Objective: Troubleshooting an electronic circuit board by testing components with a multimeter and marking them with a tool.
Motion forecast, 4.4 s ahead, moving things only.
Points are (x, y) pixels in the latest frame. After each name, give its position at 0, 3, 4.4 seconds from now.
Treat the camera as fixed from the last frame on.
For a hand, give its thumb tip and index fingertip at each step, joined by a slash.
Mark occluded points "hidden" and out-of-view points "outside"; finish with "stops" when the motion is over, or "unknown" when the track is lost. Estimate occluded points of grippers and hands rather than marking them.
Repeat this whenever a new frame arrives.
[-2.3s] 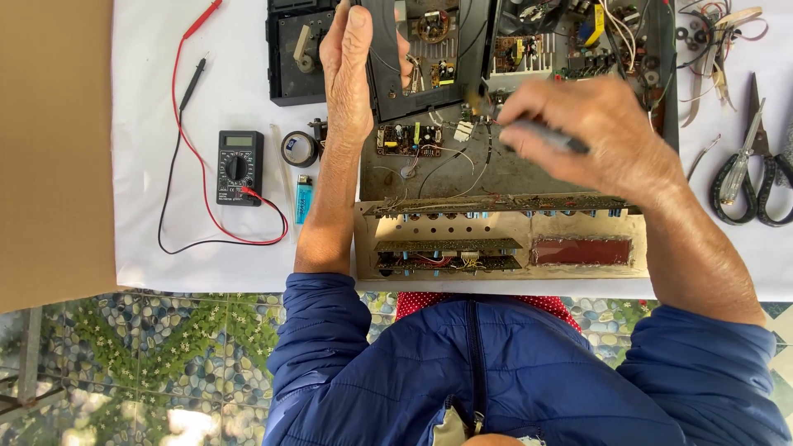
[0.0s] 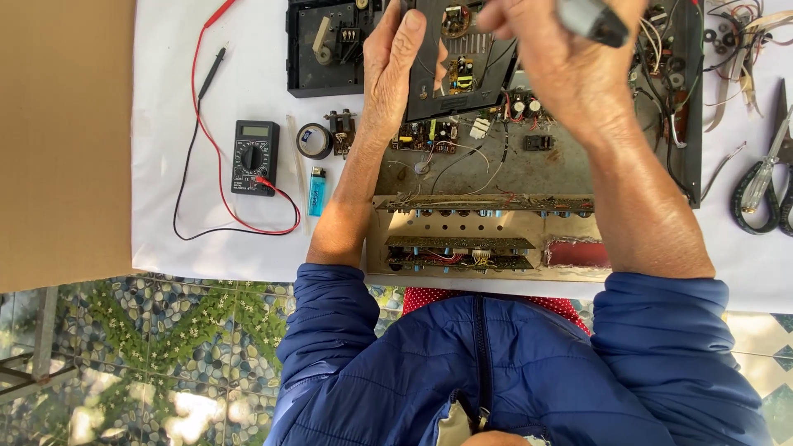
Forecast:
black-handled paintbrush: (577, 17) hidden (486, 148)
left hand: (414, 29)/outside (394, 29)/(419, 13) (373, 18)/outside

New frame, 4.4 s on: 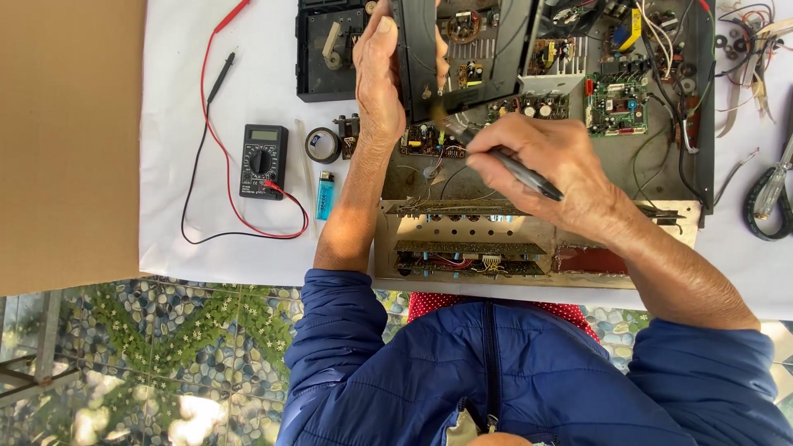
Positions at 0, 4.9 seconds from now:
black-handled paintbrush: (498, 155) (492, 105)
left hand: (387, 26)/(430, 6) (389, 29)/outside
right hand: (481, 152)/(488, 146) (468, 128)/(465, 111)

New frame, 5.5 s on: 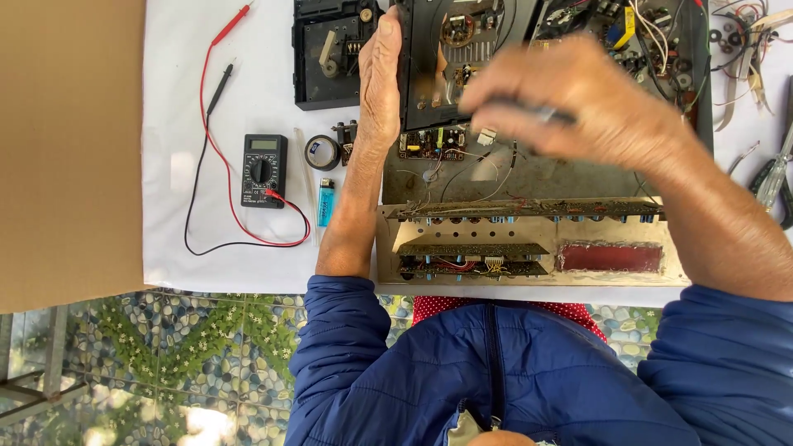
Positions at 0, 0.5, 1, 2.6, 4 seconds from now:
black plastic disc tray frame: (463, 57) (463, 56) (454, 54) (455, 54) (412, 43)
black-handled paintbrush: (508, 108) (483, 148) hidden (607, 39) (709, 271)
left hand: (388, 28)/(435, 44) (391, 30)/(417, 6) (384, 25)/(420, 21) (382, 27)/(420, 17) (326, 29)/(381, 25)
right hand: (479, 120)/(467, 108) (470, 158)/(462, 147) unknown

